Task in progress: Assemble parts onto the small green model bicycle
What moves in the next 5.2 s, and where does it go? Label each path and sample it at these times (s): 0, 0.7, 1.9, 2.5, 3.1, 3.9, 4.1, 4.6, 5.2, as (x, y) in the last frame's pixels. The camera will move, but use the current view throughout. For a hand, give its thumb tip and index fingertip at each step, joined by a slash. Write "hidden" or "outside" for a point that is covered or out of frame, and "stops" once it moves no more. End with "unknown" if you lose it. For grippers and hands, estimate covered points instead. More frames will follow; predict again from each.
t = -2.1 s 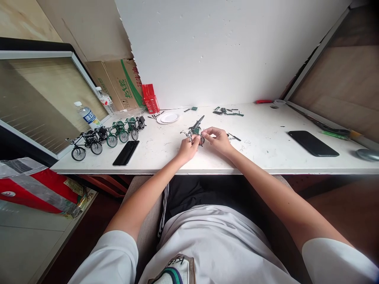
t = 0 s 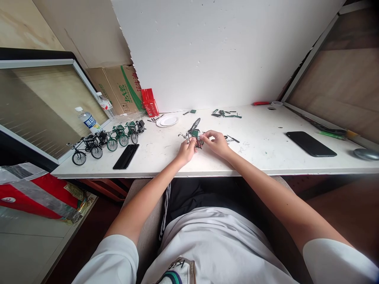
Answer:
small dark bicycle part: hidden (227, 139) (227, 139) (227, 139) (224, 139) (201, 142) stops
left hand: (195, 136)/(198, 145) (198, 139)/(199, 146) (201, 140)/(202, 141) (198, 138)/(200, 137) (199, 138)/(201, 138) (199, 137)/(200, 139) stops
right hand: (200, 135)/(202, 140) (200, 136)/(203, 141) (200, 138)/(200, 146) (201, 138)/(201, 146) (225, 138)/(222, 137) (205, 135)/(203, 134) (203, 137)/(201, 136) (201, 139)/(200, 140) (202, 140)/(201, 136)

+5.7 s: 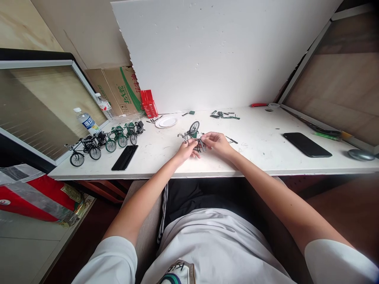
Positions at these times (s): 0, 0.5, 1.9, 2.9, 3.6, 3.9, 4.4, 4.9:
small dark bicycle part: (201, 145) (201, 147) (201, 150) stops
right hand: (201, 139)/(201, 140) (201, 140)/(198, 141) (199, 146)/(194, 138) stops

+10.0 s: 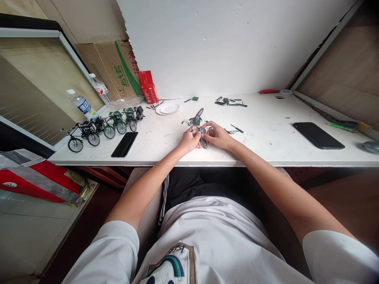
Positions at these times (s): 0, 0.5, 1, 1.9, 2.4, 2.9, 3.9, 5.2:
small dark bicycle part: (203, 142) (203, 142) (204, 142) (203, 142) (203, 142) (203, 140) (204, 132) (208, 135)
right hand: (200, 136)/(202, 130) (200, 136)/(202, 130) (201, 136)/(202, 130) (201, 136)/(202, 130) (201, 134)/(202, 130) (201, 133)/(202, 130) (206, 127)/(205, 132) (205, 127)/(206, 130)

